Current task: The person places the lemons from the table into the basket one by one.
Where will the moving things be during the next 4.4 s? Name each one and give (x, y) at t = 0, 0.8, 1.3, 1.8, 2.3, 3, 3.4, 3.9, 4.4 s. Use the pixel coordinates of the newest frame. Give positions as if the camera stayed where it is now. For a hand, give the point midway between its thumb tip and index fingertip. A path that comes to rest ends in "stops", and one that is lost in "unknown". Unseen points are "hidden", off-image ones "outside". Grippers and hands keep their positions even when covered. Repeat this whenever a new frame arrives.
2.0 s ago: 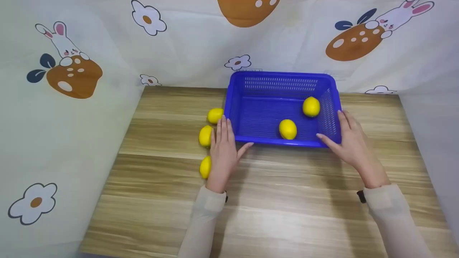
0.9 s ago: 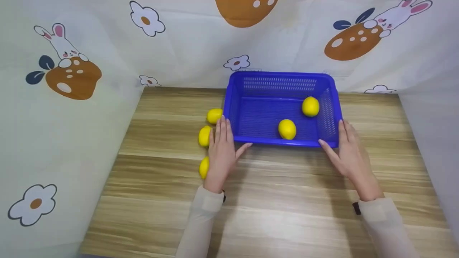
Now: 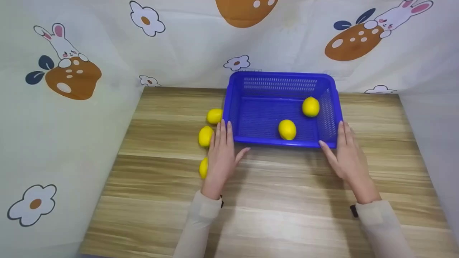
left hand: (236, 137) (237, 147) (234, 154) (225, 160) (213, 161) stops

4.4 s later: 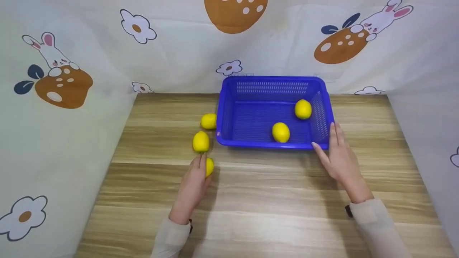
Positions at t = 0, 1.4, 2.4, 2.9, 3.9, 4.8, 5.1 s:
yellow lemon: (207, 167) (214, 154) (223, 144) (228, 139) (235, 125) (242, 113) (244, 110)
left hand: (205, 166) (214, 154) (222, 144) (227, 139) (235, 126) (242, 114) (244, 111)

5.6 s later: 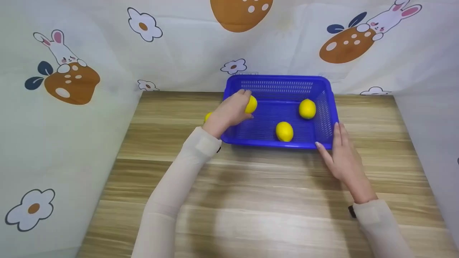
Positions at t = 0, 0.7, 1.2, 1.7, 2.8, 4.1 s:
yellow lemon: (249, 105) (246, 132) stops
left hand: (249, 106) (250, 106) (248, 107) (243, 111) (236, 122) (221, 131)

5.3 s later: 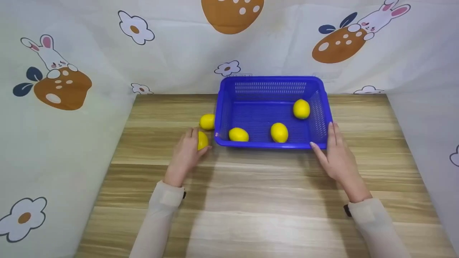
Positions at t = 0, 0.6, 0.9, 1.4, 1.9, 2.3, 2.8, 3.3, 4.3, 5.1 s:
yellow lemon: (201, 141) (201, 141) (201, 142) (201, 142) (201, 141) (201, 142) (200, 140) (199, 140) (203, 136) (212, 127)
left hand: (201, 140) (201, 142) (202, 142) (202, 143) (201, 143) (201, 143) (199, 142) (200, 141) (202, 135) (212, 127)

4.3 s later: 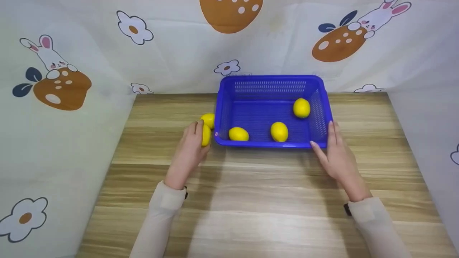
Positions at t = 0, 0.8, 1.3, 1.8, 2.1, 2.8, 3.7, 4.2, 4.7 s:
yellow lemon: (203, 135) (212, 127) (219, 120) (226, 117) (231, 114) (241, 108) (248, 98) (248, 101) (272, 110)
left hand: (202, 135) (212, 127) (219, 121) (227, 117) (232, 115) (242, 109) (248, 100) (248, 100) (244, 97)

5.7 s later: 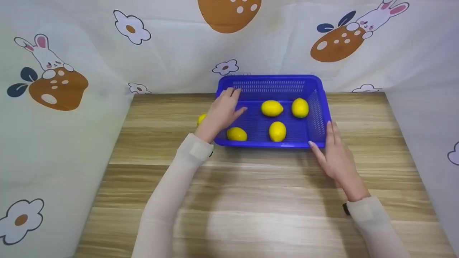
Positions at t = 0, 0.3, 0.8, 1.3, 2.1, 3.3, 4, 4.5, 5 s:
left hand: (240, 100) (239, 104) (235, 109) (231, 114) (219, 117) (203, 122) (203, 122) (206, 120) (208, 119)

